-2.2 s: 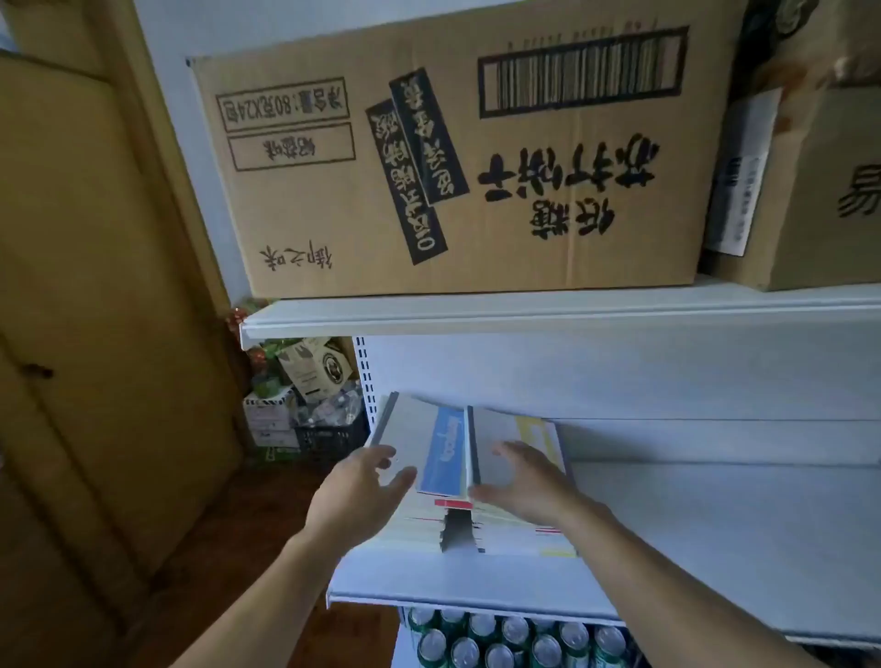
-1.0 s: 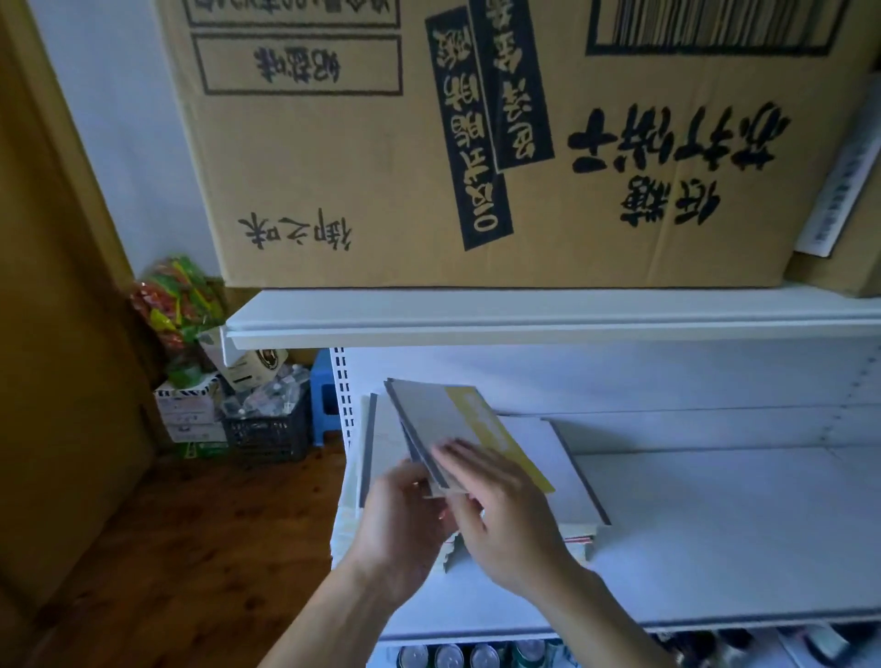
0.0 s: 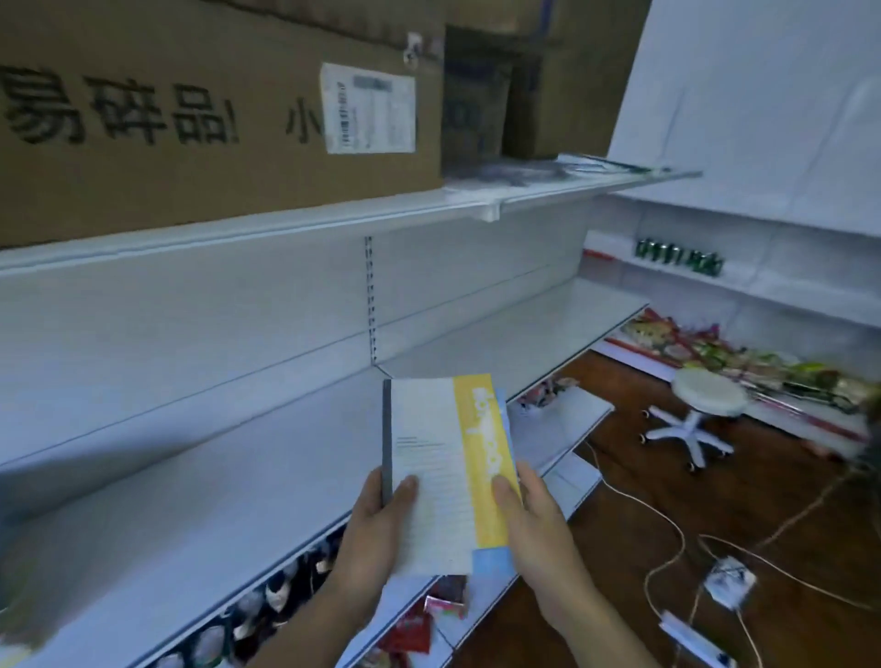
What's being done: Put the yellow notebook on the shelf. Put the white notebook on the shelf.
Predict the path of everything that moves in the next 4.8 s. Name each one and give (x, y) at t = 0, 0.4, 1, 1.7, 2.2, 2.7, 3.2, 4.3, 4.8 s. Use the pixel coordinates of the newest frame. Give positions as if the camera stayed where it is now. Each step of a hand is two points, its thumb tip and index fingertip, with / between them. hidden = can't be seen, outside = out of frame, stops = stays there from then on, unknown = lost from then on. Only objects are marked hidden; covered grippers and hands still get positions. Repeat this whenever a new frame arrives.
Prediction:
yellow-striped notebook: (445, 472) (520, 406) (468, 348) (581, 310) (580, 294) (571, 297) (574, 292) hidden hidden
left hand: (414, 481)/(421, 475) (496, 416)/(495, 407) (458, 359)/(449, 360) (570, 321)/(566, 311) (596, 308)/(567, 309) (591, 311)/(570, 319) (594, 299)/(570, 291) outside outside
right hand: (493, 473)/(485, 456) (554, 423)/(546, 404) (496, 349)/(485, 336) (596, 307)/(591, 300) (604, 301)/(588, 296) (597, 307)/(585, 298) (595, 301)/(587, 300) (221, 604)/(197, 604) outside

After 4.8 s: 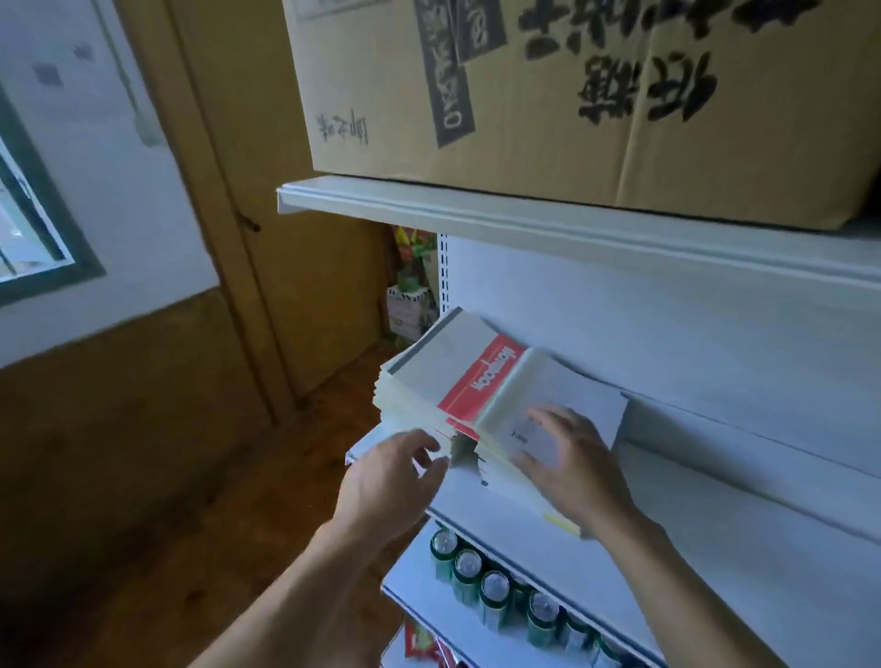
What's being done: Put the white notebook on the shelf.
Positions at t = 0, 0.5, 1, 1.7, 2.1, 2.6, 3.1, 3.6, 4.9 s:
red-striped notebook: (456, 365) (429, 357) (421, 331) (685, 479) outside hidden hidden hidden hidden
white notebook with dark spine: (562, 410) (554, 419) (493, 347) (806, 513) outside hidden hidden hidden hidden
left hand: (448, 448)/(445, 438) (423, 409)/(442, 381) (426, 378)/(430, 356) (678, 418)/(732, 463) outside unknown
right hand: (514, 448)/(529, 413) (502, 450)/(510, 413) (430, 329)/(448, 305) outside/(768, 507) unknown

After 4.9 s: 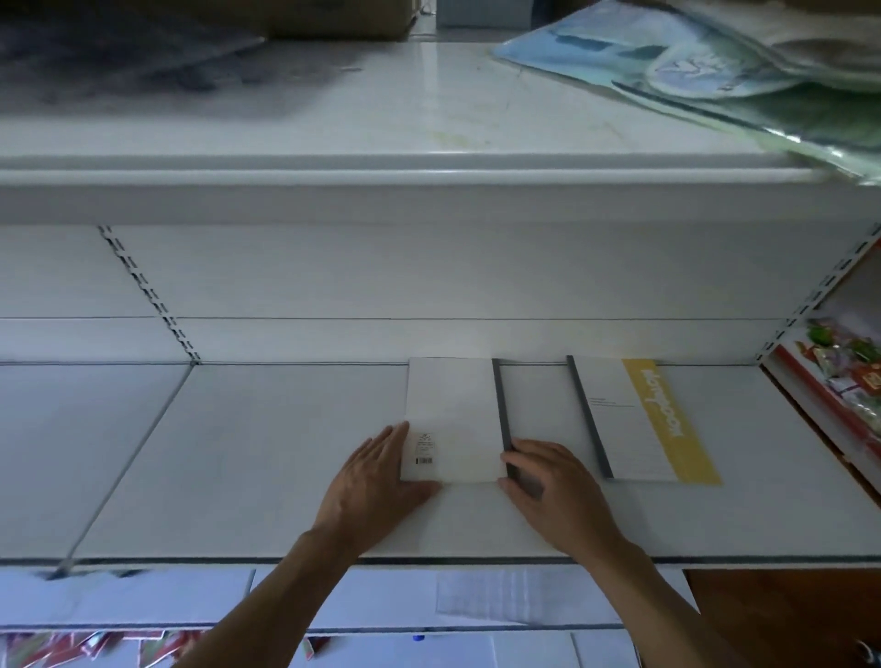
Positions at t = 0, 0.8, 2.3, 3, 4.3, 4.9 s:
cream-white notebook: outside outside outside outside (227, 422) hidden
cream-white notebook: outside outside outside outside (276, 540) (315, 427)
left hand: (443, 473)/(407, 415) outside outside outside (151, 460)/(197, 450) (256, 494)/(274, 419)
right hand: (503, 478)/(504, 464) outside outside outside (227, 610)/(258, 576) (280, 490)/(306, 451)

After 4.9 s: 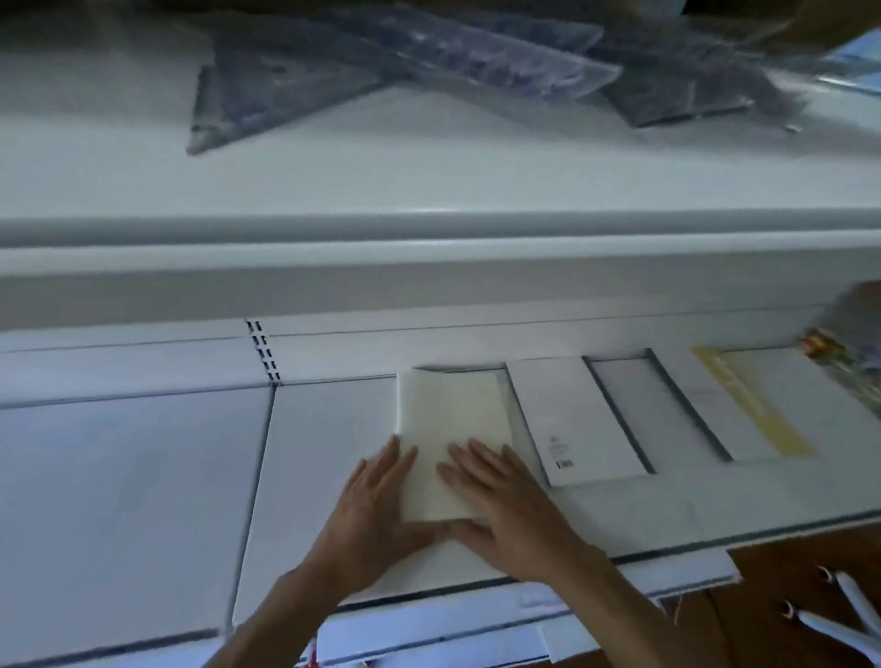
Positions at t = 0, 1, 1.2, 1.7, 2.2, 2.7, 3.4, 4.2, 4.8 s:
cream-white notebook: (456, 443) (451, 442) (440, 445) (432, 435) stops
left hand: (449, 523)/(408, 439) (424, 515)/(408, 474) (421, 519)/(398, 489) (405, 509)/(392, 472) (417, 523)/(383, 465) outside outside outside outside
right hand: (447, 514)/(445, 469) (478, 512)/(468, 476) (479, 509)/(462, 469) (470, 502)/(459, 468) (453, 472)/(453, 454) outside outside outside outside

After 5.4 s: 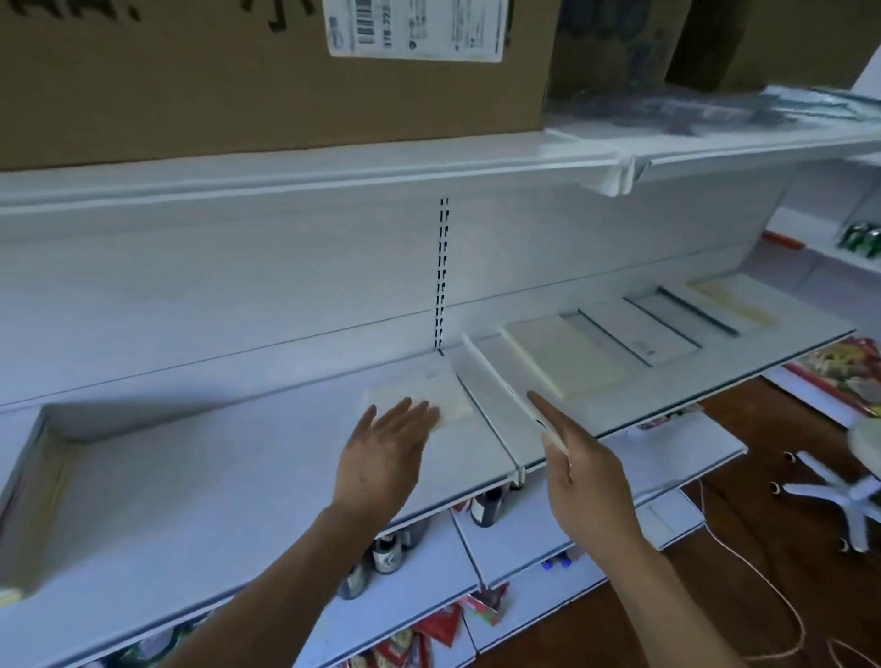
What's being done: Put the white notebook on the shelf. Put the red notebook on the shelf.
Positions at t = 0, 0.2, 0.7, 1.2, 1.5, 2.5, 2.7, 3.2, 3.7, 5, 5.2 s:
white notebook with faint marks: (512, 390) (483, 383) (435, 398) (428, 399) (433, 395) stops
plain white notebook: outside outside outside outside outside outside outside outside outside (20, 449) (85, 462)
left hand: (423, 435)/(434, 413) (451, 457)/(439, 422) (431, 442)/(382, 387) (442, 439)/(412, 426) (430, 435)/(412, 415) (440, 434)/(420, 412) (440, 434)/(413, 405) (144, 608)/(120, 603) outside outside outside
right hand: (542, 439)/(524, 395) (514, 414)/(498, 374) (430, 440)/(421, 407) (453, 422)/(441, 397) (474, 425)/(456, 394) (486, 420)/(468, 391) (480, 399)/(472, 382) (268, 466)/(264, 438) outside outside outside

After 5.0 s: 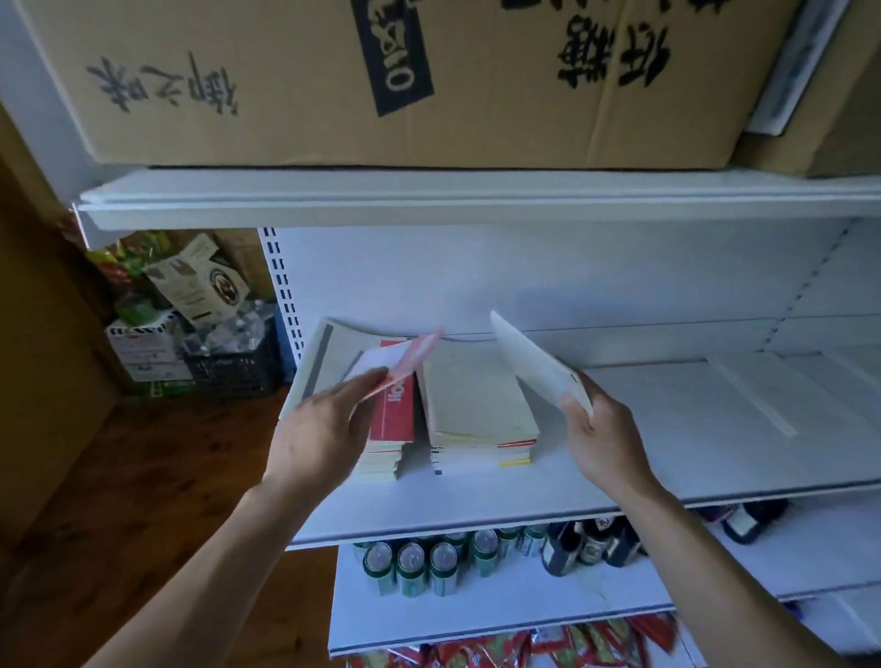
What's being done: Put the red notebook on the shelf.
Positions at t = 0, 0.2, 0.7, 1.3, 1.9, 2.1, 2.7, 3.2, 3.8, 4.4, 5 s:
red-striped notebook: (392, 365) (454, 316) (619, 329) (588, 412) (589, 412) (591, 394) outside outside outside outside hidden
plain white notebook: (540, 361) (583, 378) (687, 392) (677, 403) (671, 397) stops
left hand: (379, 392)/(384, 370) (434, 335)/(437, 321) (637, 346)/(647, 314) (650, 446)/(635, 416) (605, 426)/(559, 411) (614, 398)/(598, 392) outside outside outside outside (831, 528)/(798, 528)
right hand: (569, 395)/(550, 363) (620, 410)/(601, 371) (747, 434)/(710, 385) (710, 431)/(676, 401) (664, 425)/(651, 420) (665, 413)/(656, 399) outside outside outside outside (815, 417)/(778, 400)

